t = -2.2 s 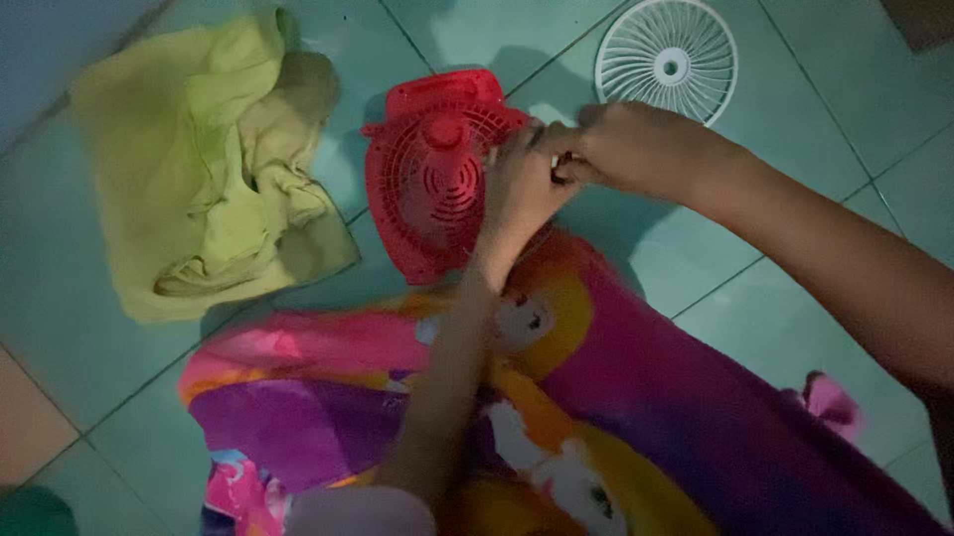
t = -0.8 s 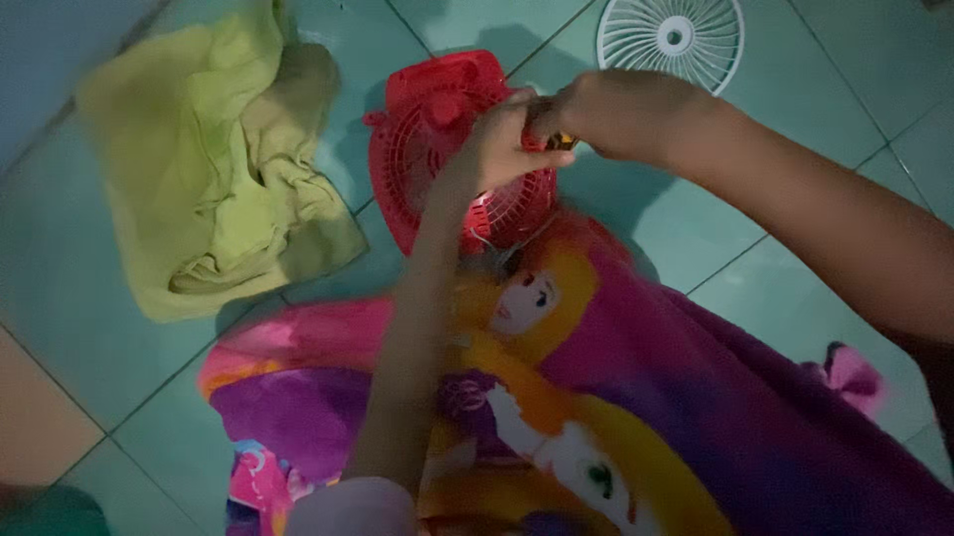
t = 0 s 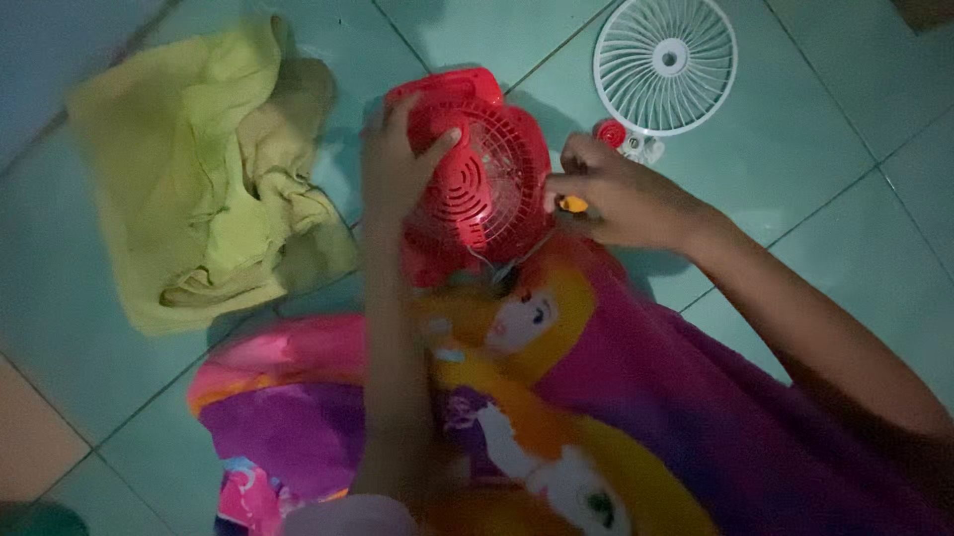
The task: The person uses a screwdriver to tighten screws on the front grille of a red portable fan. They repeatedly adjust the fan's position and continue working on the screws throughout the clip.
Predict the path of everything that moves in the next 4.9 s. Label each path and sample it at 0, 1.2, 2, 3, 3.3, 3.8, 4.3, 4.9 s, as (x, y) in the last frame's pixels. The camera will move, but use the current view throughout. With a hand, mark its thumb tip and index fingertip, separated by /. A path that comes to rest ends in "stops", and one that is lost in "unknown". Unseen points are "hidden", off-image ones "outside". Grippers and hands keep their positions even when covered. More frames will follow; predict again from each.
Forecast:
black and orange screwdriver: (568, 204) (615, 241) (626, 209) (561, 173) (566, 169) (541, 182) (541, 147) (555, 172)
left hand: (461, 131)/(418, 92) (465, 154)/(436, 138) (464, 149)/(436, 135) (469, 129)/(440, 116) (537, 176)/(509, 121) (570, 180)/(548, 161) (554, 139)/(527, 116) (561, 200)/(530, 175)
right hand: (562, 226)/(552, 205) (591, 237)/(590, 220) (601, 201)/(624, 202) (552, 210)/(538, 162) (565, 207)/(551, 172) (564, 222)/(545, 169) (530, 150)/(574, 143) (550, 200)/(529, 163)

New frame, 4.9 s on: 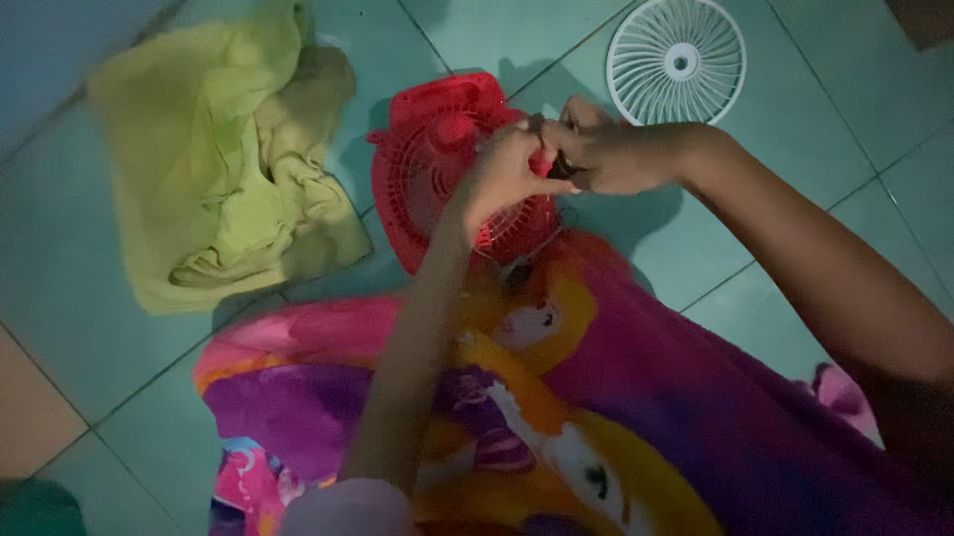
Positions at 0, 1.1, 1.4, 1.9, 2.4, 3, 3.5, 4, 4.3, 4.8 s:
black and orange screwdriver: (562, 164) (558, 171) (556, 158) (562, 165) (571, 166) (658, 221) (663, 207) (636, 193) (619, 194) (599, 190)
left hand: (567, 192)/(537, 168) (562, 174)/(543, 148) (572, 155)/(545, 149) (465, 136)/(435, 115) (464, 130)/(436, 114) (478, 151)/(449, 126) (478, 146)/(450, 121) (477, 142)/(451, 119) stops
right hand: (557, 189)/(538, 154) (546, 198)/(538, 170) (540, 141)/(585, 128) (551, 181)/(553, 160) (556, 190)/(558, 163) (652, 215)/(655, 206) (677, 196)/(668, 200) (627, 183)/(639, 188) (596, 189)/(623, 187) (575, 193)/(603, 186)

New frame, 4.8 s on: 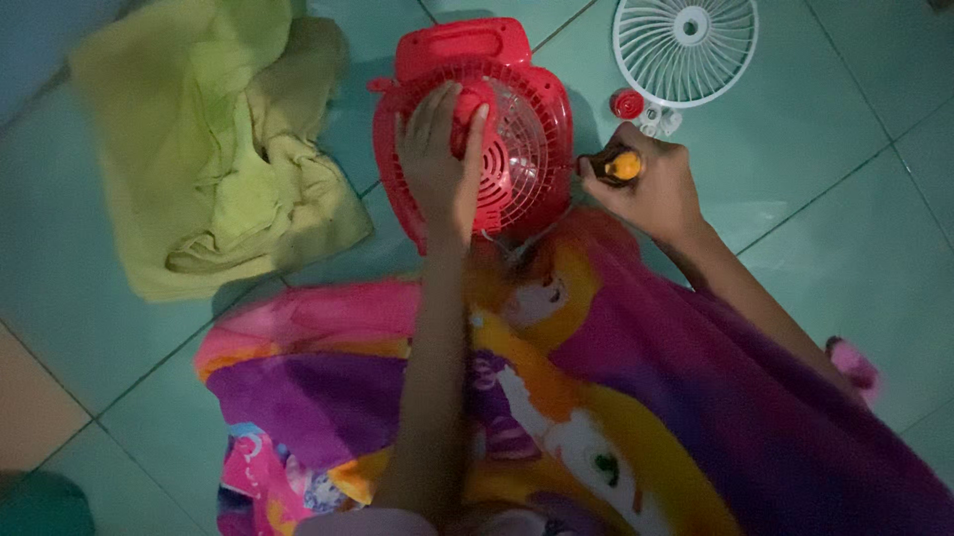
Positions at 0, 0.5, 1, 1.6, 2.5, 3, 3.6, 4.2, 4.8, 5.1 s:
red portable fan: (473, 140) (472, 140) (473, 149) (459, 155) stops
black and orange screwdriver: (610, 167) (603, 166) (584, 157) (553, 139) (572, 134) (530, 134) (563, 126) (567, 125) (552, 149) (562, 145)
left hand: (481, 112)/(455, 86) (484, 109)/(456, 81) (482, 100)/(453, 76) (577, 166)/(557, 104) (593, 147)/(557, 111) (555, 163)/(548, 118) (577, 132)/(556, 123) (593, 156)/(567, 96) (560, 188)/(578, 144) (574, 152)/(564, 122)
right hand: (584, 170)/(614, 163) (588, 187)/(600, 163) (562, 104)/(603, 162) (558, 141)/(575, 121) (603, 130)/(617, 120) (546, 142)/(563, 131) (563, 133)/(580, 123) (581, 140)/(590, 128) (571, 204)/(548, 165) (568, 201)/(557, 162)

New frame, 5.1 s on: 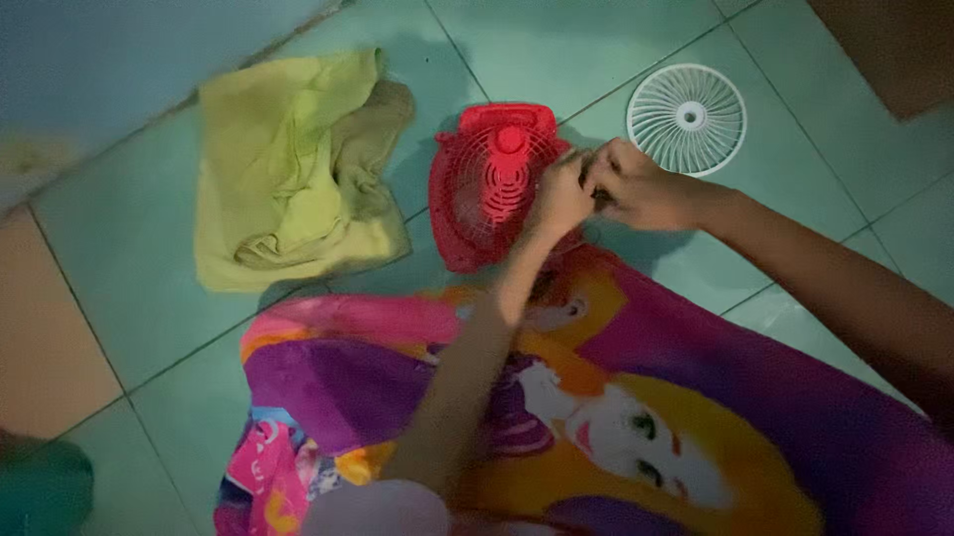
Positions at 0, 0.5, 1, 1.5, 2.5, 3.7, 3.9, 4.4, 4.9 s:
black and orange screwdriver: (593, 179) (598, 167) (581, 166) (601, 164) (595, 183) (599, 179) (599, 186) (598, 172) (675, 184)
left hand: (600, 190)/(593, 165) (599, 169)/(581, 165) (590, 205)/(587, 182) (615, 161)/(596, 152) (541, 187)/(491, 138) (542, 189)/(505, 143) (543, 183)/(506, 140) (530, 151)/(496, 124) (534, 137)/(516, 115)
right hand: (598, 218)/(591, 188) (591, 178)/(593, 172) (595, 208)/(563, 184) (593, 162)/(638, 186) (591, 159)/(627, 184) (593, 163)/(607, 148) (597, 210)/(588, 194) (584, 180)/(594, 145) (679, 203)/(706, 196)

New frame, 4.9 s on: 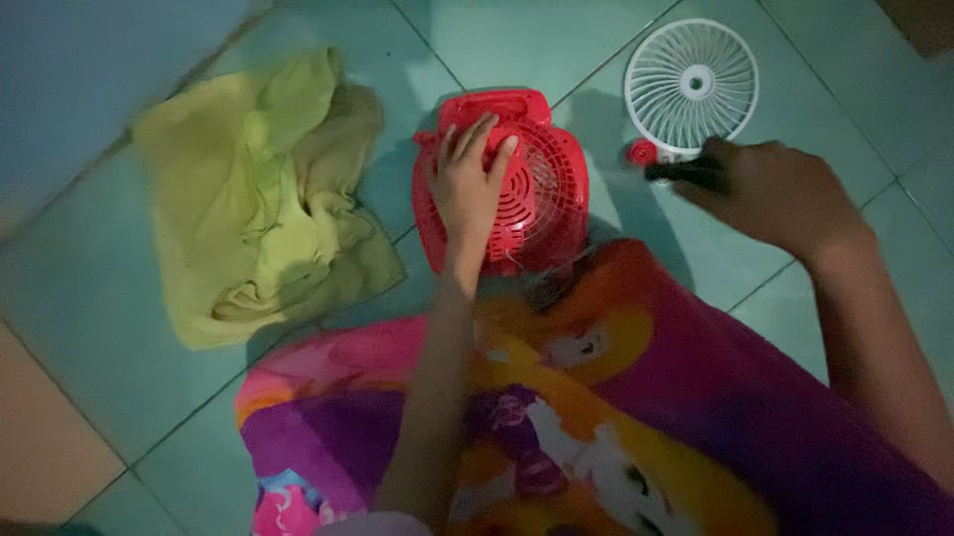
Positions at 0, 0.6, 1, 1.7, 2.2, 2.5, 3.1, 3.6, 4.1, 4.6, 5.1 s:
red portable fan: (501, 183) (506, 176) (514, 151) (495, 120) (499, 125) (487, 124) (495, 125) (497, 125) (502, 126) (519, 142) (488, 142)
black and orange screwdriver: (681, 173) (618, 177) (646, 180) (704, 109) (717, 116) (751, 138) (800, 129) (782, 130) (755, 135) (680, 135) (783, 116)
left hand: (513, 138)/(491, 113) (421, 174)/(422, 186) (411, 152)/(410, 145) (384, 167)/(393, 144) (427, 174)/(412, 159) (418, 177)/(417, 166) (409, 177)/(422, 170) (411, 179)/(424, 170) (412, 185)/(420, 171) (423, 176)/(443, 156) (411, 179)/(435, 179)
right hand: (687, 196)/(719, 182) (601, 188)/(604, 181) (623, 184)/(624, 172) (667, 120)/(684, 110) (704, 109)/(703, 108) (785, 141)/(777, 130) (816, 132)/(794, 108) (768, 134)/(784, 103) (711, 145)/(762, 106) (650, 150)/(686, 120) (848, 87)/(795, 109)

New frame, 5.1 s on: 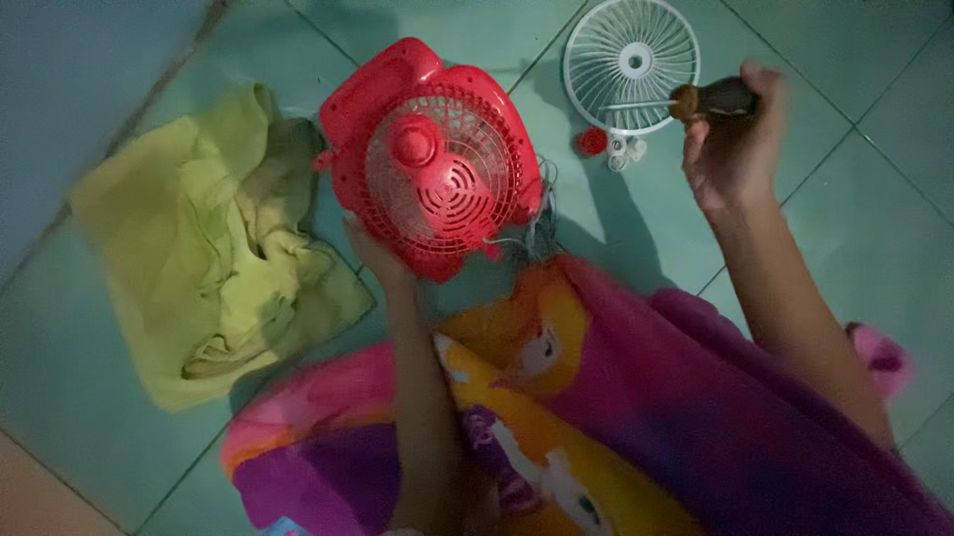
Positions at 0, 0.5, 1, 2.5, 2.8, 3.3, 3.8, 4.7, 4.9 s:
red portable fan: (429, 161) (429, 152) (419, 158) (426, 149) (426, 150) (418, 150) (423, 164) (431, 170) (444, 189)
black and orange screwdriver: (701, 101) (703, 124) (715, 142) (589, 140) (582, 135) (545, 115) (510, 103) (488, 127) (486, 148)
left hand: (355, 210)/(382, 205) (353, 200)/(369, 183) (380, 202)/(368, 208) (369, 197)/(360, 198) (346, 208)/(369, 199) (340, 209)/(368, 204) (340, 213)/(331, 221) (486, 127)/(466, 107) (505, 160)/(489, 129)
right hand: (756, 64)/(712, 92) (739, 92)/(706, 121) (736, 100)/(694, 135) (572, 132)/(595, 130) (559, 138)/(582, 125) (541, 119)/(571, 111) (511, 109)/(528, 90) (524, 137)/(506, 137) (535, 170)/(511, 178)

